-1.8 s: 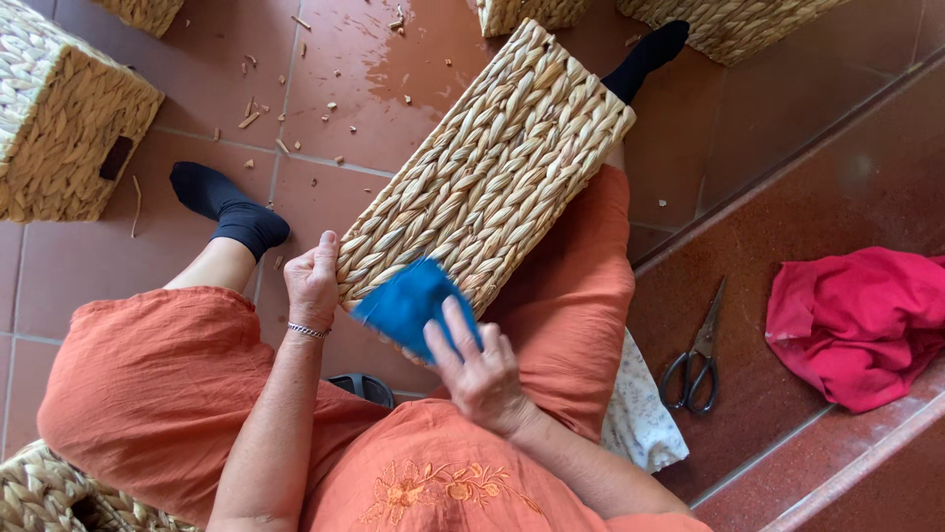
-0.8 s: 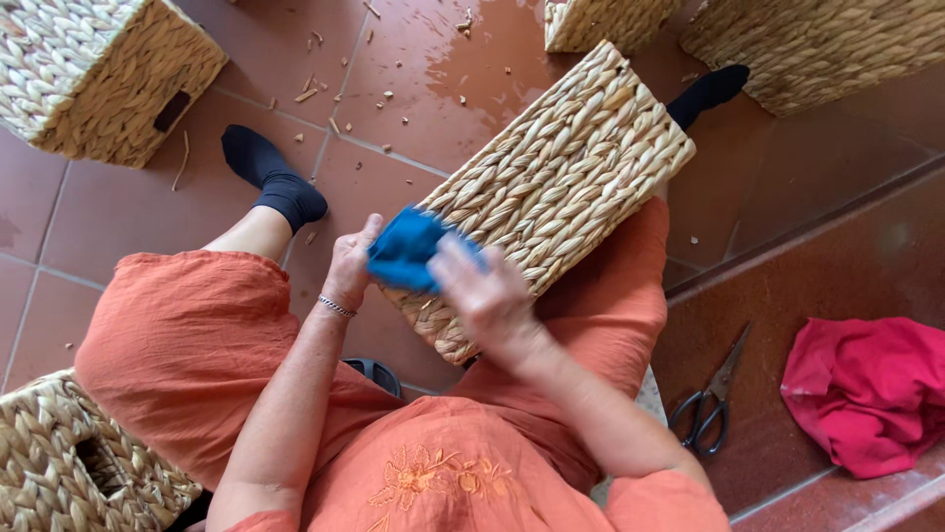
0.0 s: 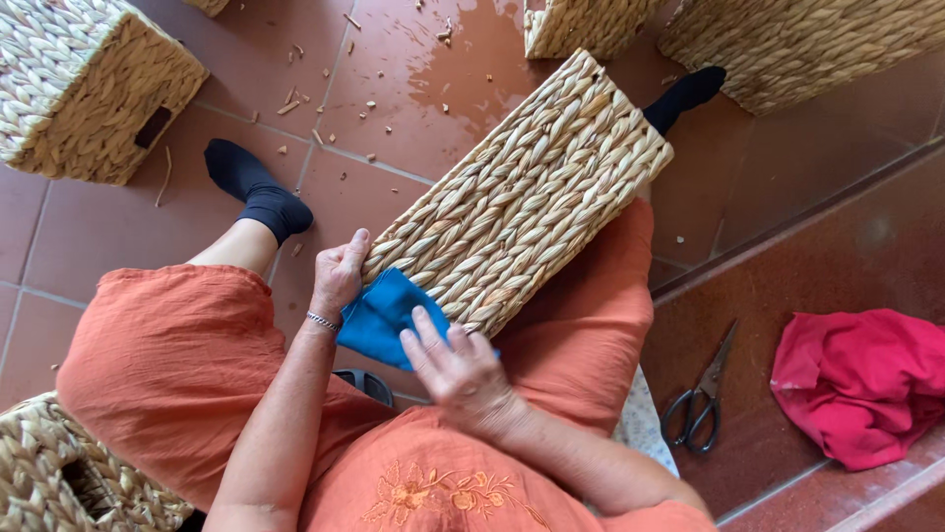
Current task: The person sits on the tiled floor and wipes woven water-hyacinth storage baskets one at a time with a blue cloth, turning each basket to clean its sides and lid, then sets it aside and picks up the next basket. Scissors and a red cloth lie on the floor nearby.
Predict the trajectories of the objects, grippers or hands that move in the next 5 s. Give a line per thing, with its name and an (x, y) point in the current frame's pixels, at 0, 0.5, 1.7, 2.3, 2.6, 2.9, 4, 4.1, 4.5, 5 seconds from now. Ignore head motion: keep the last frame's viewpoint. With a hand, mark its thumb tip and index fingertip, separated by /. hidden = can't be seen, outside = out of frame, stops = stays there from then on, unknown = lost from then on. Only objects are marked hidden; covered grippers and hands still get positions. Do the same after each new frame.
woven water-hyacinth basket: (514, 199) (510, 213) (518, 198) (501, 218) (509, 203) (501, 217) (519, 201) (520, 197) (509, 208) (505, 213)
blue cloth: (391, 321) (611, 116) (416, 344) (570, 163) (389, 319) (560, 107) (555, 175) (444, 255) (516, 175) (473, 247)
left hand: (364, 230)/(380, 253) (370, 229)/(384, 247) (359, 233)/(374, 248) (357, 231)/(371, 242) (346, 229)/(369, 248) (367, 223)/(385, 245) (389, 226)/(399, 242) (385, 228)/(396, 241) (380, 234)/(391, 252) (364, 238)/(377, 255)
right hand: (430, 354)/(418, 322) (584, 169)/(609, 141) (463, 372)/(445, 348) (570, 210)/(579, 184) (415, 354)/(400, 328) (566, 148)/(572, 138) (544, 234)/(550, 218) (474, 303)/(464, 275) (549, 214)/(545, 201) (505, 294)/(496, 259)

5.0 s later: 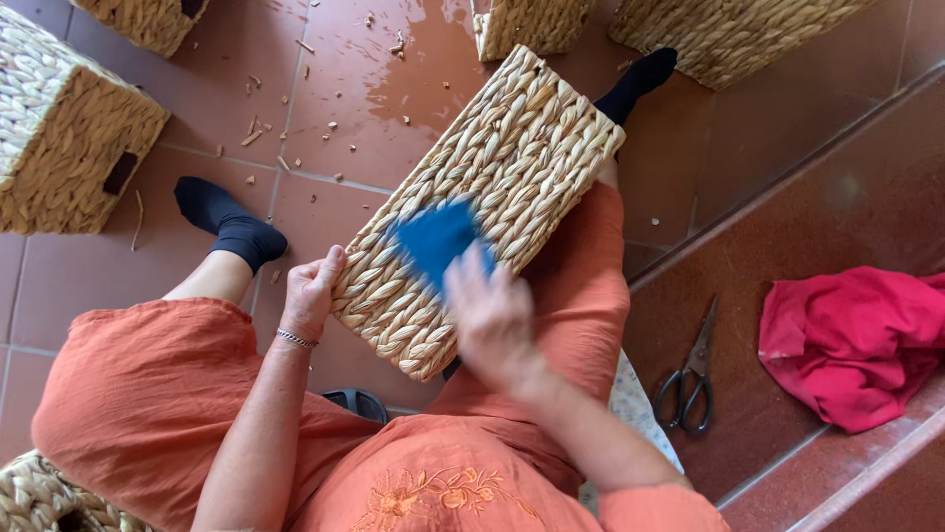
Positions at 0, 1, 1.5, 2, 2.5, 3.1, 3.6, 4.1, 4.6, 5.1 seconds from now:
woven water-hyacinth basket: (475, 211) (463, 230) (467, 236) (514, 174) (518, 215) (512, 202) (494, 219) (508, 205) (505, 186) (508, 209)
blue cloth: (440, 247) (460, 293) (621, 252) (593, 259) (474, 274) (455, 307) (604, 68) (451, 230) (470, 205) (659, 102)
left hand: (338, 252)/(354, 268) (435, 119)/(431, 131) (462, 98)/(459, 131) (402, 213)/(425, 215) (443, 200)/(451, 206) (419, 176)/(434, 182) (429, 184)/(447, 194) (422, 182)/(437, 194) (408, 162)/(426, 168) (427, 185)/(440, 189)
right hand: (477, 289)/(464, 256) (479, 335)/(480, 303) (620, 280)/(619, 261) (598, 307)/(619, 276) (546, 319)/(533, 298) (475, 368)/(478, 331) (567, 146)/(602, 109) (502, 281)/(497, 250) (493, 283)/(499, 242) (637, 156)/(662, 131)

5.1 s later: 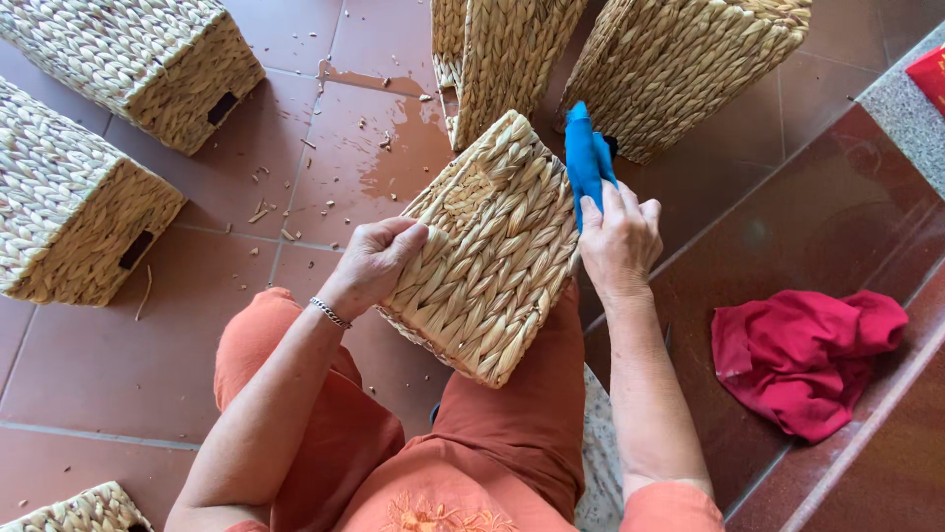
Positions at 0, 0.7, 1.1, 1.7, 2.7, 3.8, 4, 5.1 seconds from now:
woven water-hyacinth basket: (484, 248) (482, 269) (499, 243) (484, 258) (481, 233) (473, 249) (474, 250) (500, 237)
blue cloth: (588, 163) (569, 157) (417, 305) (522, 179) (415, 345) (540, 176) (570, 146) (398, 295)
left hand: (420, 231)/(429, 237) (439, 255)/(444, 259) (399, 223)/(415, 257) (404, 214)/(428, 235) (399, 221)/(412, 227) (409, 222)/(423, 217) (408, 227)/(421, 222) (359, 197)/(419, 242)
right hand: (579, 202)/(593, 182) (564, 210)/(580, 186) (440, 360)/(435, 317) (512, 237)/(526, 203) (466, 383)/(452, 346) (551, 224)/(560, 200) (563, 184)/(585, 159) (434, 347)/(414, 309)

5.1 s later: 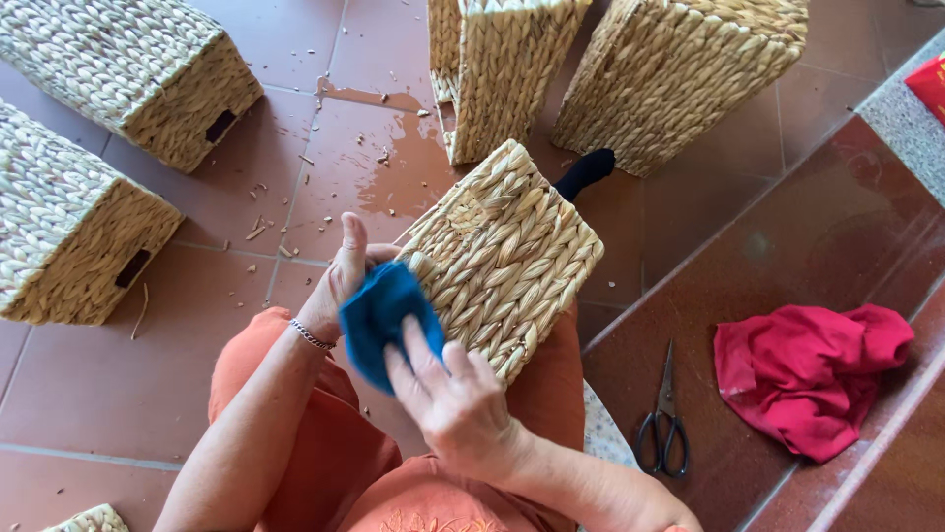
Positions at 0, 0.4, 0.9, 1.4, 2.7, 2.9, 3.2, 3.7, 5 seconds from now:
woven water-hyacinth basket: (495, 259) (475, 284) (484, 246) (460, 259) (459, 271) (461, 269) (413, 303) (332, 327) (433, 274)
blue cloth: (388, 322) (532, 146) (404, 341) (499, 215) (537, 192) (570, 194) (532, 232) (480, 277) (485, 162)
left hand: (350, 220)/(413, 263) (409, 249)/(426, 270) (396, 237)/(413, 249) (387, 227)/(401, 240) (389, 241)/(404, 246) (377, 248)/(390, 253) (364, 217)/(374, 201) (325, 223)/(315, 231) (349, 323)/(357, 336)
right hand: (426, 375)/(405, 337) (540, 190)/(551, 159) (458, 385)/(436, 350) (509, 275)/(514, 238) (554, 241)/(556, 215) (579, 214)/(586, 197) (548, 262)/(547, 240) (488, 297)/(494, 284) (489, 199)/(488, 176)

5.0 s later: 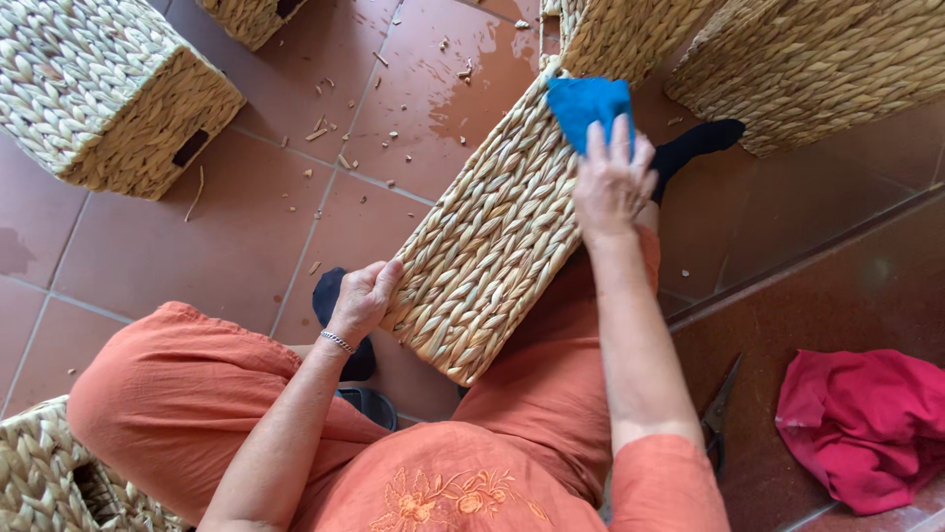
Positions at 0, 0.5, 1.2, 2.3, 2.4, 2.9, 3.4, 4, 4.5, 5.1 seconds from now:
woven water-hyacinth basket: (495, 229) (513, 219) (510, 210) (514, 203) (513, 214) (512, 216) (513, 214) (512, 218) (510, 218) (522, 217)
blue cloth: (591, 114) (443, 275) (411, 355) (434, 345) (476, 276) (578, 170) (463, 308) (547, 205) (546, 209) (457, 326)
left hand: (397, 264)/(402, 277) (391, 263)/(399, 284) (386, 254)/(392, 271) (385, 252)/(398, 270) (390, 253)/(403, 269) (378, 247)/(401, 260) (387, 249)/(402, 270) (394, 247)/(412, 267) (408, 246)/(427, 267) (440, 239)/(476, 258)
right hand: (582, 160)/(590, 131) (487, 300)/(469, 287) (443, 382)/(435, 360) (475, 367)/(461, 349) (516, 310)/(504, 295) (568, 224)/(581, 192) (504, 339)/(487, 321) (547, 252)/(554, 221) (560, 252)/(559, 226) (501, 350)/(483, 330)

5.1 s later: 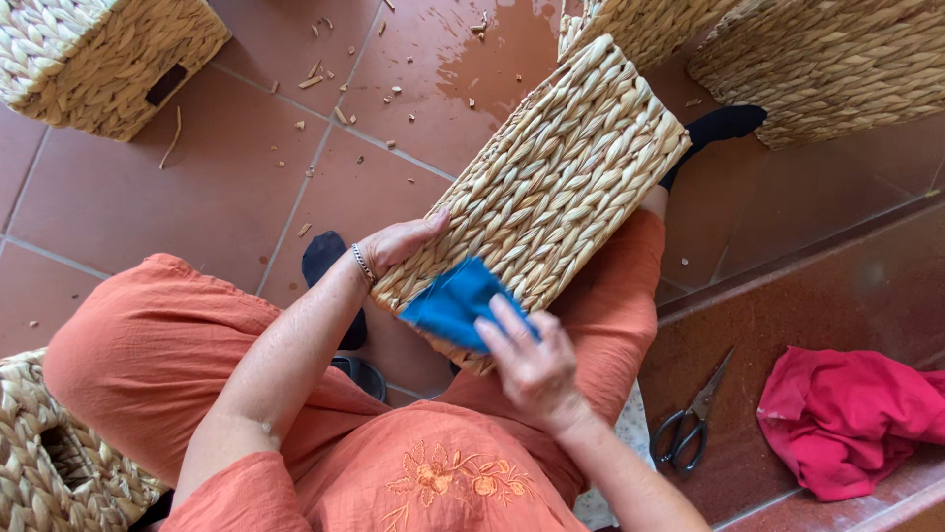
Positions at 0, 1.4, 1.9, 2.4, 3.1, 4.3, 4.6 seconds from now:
woven water-hyacinth basket: (534, 195) (518, 213) (519, 227) (512, 240) (504, 233) (506, 231) (503, 242)
blue cloth: (462, 306) (504, 220) (497, 265) (608, 119) (641, 98) (689, 136) (668, 156)
left hand: (447, 211)/(481, 234) (437, 177)/(475, 206) (515, 113)/(547, 139) (515, 129)/(547, 147) (494, 125)/(525, 145) (515, 99)/(533, 119) (544, 81)/(551, 111)
right hand: (505, 333)/(490, 312) (532, 263)/(525, 234) (540, 299)/(528, 271) (594, 181)/(610, 148) (631, 152)/(652, 121) (690, 151)/(682, 139) (687, 168)/(676, 154)

